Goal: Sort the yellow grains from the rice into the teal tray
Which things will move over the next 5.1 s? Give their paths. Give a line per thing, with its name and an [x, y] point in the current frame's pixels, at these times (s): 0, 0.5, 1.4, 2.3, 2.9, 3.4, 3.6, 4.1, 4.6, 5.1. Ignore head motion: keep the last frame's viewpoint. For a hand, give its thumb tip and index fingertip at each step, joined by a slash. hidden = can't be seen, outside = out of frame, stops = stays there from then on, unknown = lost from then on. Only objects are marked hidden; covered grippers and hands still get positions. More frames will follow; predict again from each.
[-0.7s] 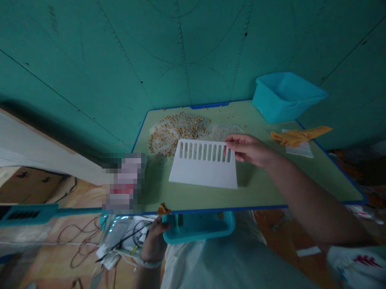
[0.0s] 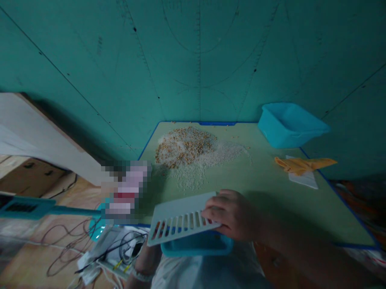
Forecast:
white slotted plastic scraper: [184, 217] [197, 180] [214, 162] [201, 167] [202, 170] [201, 178] [190, 183] [191, 191] [188, 210] [216, 170]
right hand: [210, 225]/[204, 218] [215, 191]/[210, 189] [227, 166]/[226, 166] [219, 169]/[214, 168] [217, 172]/[214, 170] [217, 178]/[216, 176] [210, 186]/[208, 184] [208, 191]/[206, 190] [208, 204]/[206, 204] [232, 164]/[235, 158]

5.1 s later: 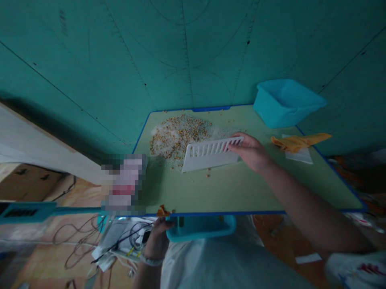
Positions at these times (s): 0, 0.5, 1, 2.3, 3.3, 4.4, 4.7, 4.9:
white slotted plastic scraper: [212, 155] [226, 144] [223, 141] [202, 164] [201, 170] [213, 171] [216, 169] [219, 174]
teal plastic tray: [201, 227] [201, 227] [202, 227] [202, 227] [197, 227] [209, 228] [211, 228] [216, 230]
left hand: [174, 224]/[175, 215] [175, 223]/[175, 213] [175, 223]/[176, 216] [176, 224]/[177, 218] [171, 225]/[173, 219] [180, 224]/[182, 214] [182, 223]/[182, 209] [185, 224]/[186, 208]
right hand: [228, 147]/[230, 141] [239, 135]/[243, 131] [236, 135]/[242, 131] [219, 160]/[219, 158] [216, 163]/[219, 159] [220, 160]/[223, 156] [225, 157]/[228, 151] [228, 163]/[229, 156]

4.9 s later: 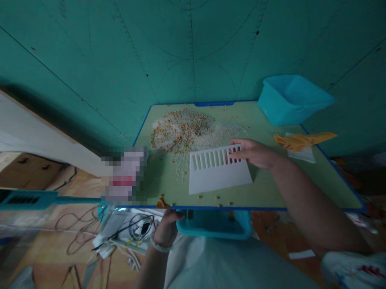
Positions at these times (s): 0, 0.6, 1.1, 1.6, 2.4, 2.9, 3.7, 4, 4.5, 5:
white slotted plastic scraper: [219, 169] [217, 183] [218, 184] [214, 178] [185, 183] [192, 177] [220, 131] [219, 138] [219, 143] [216, 146]
teal plastic tray: [213, 224] [225, 226] [240, 229] [212, 223] [178, 227] [179, 226] [197, 219] stops
left hand: [184, 217]/[184, 202] [193, 219]/[193, 206] [207, 221]/[209, 204] [183, 220]/[183, 209] [149, 228]/[154, 217] [151, 227]/[153, 220] [164, 193]/[168, 193] [165, 194]/[170, 192] [170, 215]/[171, 200] [170, 216]/[171, 203]
right hand: [229, 158]/[230, 152] [231, 176]/[231, 173] [232, 177]/[232, 173] [225, 166]/[228, 164] [199, 169]/[199, 166] [208, 162]/[206, 162] [242, 125]/[240, 126] [239, 126]/[239, 129] [233, 130]/[235, 133] [231, 132]/[232, 135]

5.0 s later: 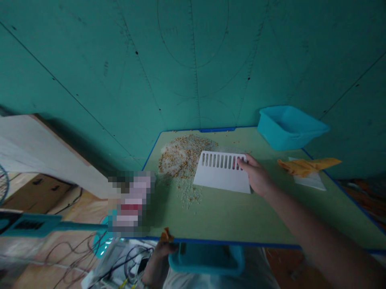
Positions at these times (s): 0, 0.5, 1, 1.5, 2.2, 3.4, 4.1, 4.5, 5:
white slotted plastic scraper: [223, 172] [218, 179] [218, 177] [217, 181] [216, 185] [213, 198] [217, 209] [239, 158] [227, 163]
teal plastic tray: [206, 258] [207, 258] [208, 258] [208, 258] [209, 258] [211, 260] [215, 260] [213, 258] [213, 258]
left hand: [176, 249]/[178, 233] [177, 248]/[178, 232] [178, 248]/[179, 228] [177, 249]/[177, 229] [178, 249]/[179, 228] [181, 249]/[181, 228] [182, 250]/[183, 233] [182, 248]/[181, 226] [183, 249]/[183, 229]
right hand: [235, 159]/[237, 161] [230, 165]/[232, 166] [231, 164]/[233, 166] [229, 167]/[230, 167] [227, 170]/[229, 171] [222, 177]/[225, 181] [225, 180]/[227, 182] [259, 150]/[262, 149] [244, 153]/[246, 154]

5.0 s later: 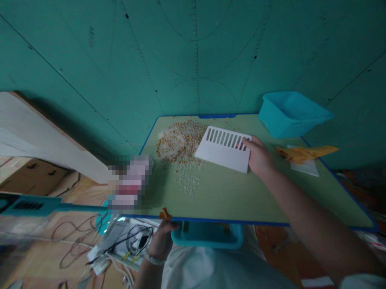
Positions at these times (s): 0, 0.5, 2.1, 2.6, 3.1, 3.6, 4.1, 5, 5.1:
white slotted plastic scraper: [225, 149] [218, 149] [206, 157] [206, 155] [201, 161] [200, 168] [199, 172] [236, 147] [239, 144]
teal plastic tray: [207, 234] [207, 234] hidden [207, 233] [208, 233] [207, 233] [210, 235] [218, 237] [220, 237]
right hand: [243, 138]/[245, 140] [234, 142]/[234, 141] [224, 161]/[222, 153] [223, 160]/[222, 153] [219, 165]/[217, 157] [218, 169]/[216, 163] [218, 171]/[216, 165] [257, 145]/[254, 136] [259, 139]/[258, 135]

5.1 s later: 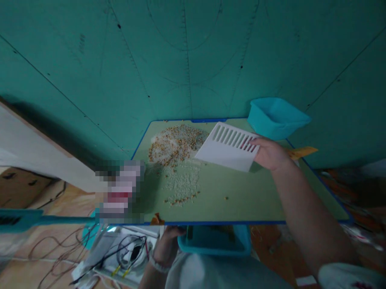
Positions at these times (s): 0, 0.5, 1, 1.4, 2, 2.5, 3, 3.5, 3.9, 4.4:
white slotted plastic scraper: [229, 147] [260, 171] [244, 192] [227, 179] [225, 186] [226, 182] [225, 187] [225, 185] [226, 185] [227, 188]
teal plastic tray: [214, 240] [216, 236] [206, 236] [193, 236] [192, 236] [194, 235] [195, 234] [215, 243] [213, 243] [199, 244]
left hand: [184, 232]/[184, 217] [190, 229]/[189, 218] [181, 232]/[183, 222] [171, 237]/[174, 229] [170, 236]/[174, 227] [173, 235]/[176, 227] [173, 233]/[177, 225] [189, 242]/[193, 228] [185, 242]/[186, 231] [172, 243]/[171, 234]
right hand: [247, 142]/[246, 138] [271, 160]/[272, 159] [255, 179]/[265, 178] [235, 169]/[244, 167] [234, 171]/[240, 170] [235, 169]/[241, 169] [234, 172]/[238, 171] [233, 170]/[239, 170] [232, 170]/[240, 170] [232, 170]/[235, 168]

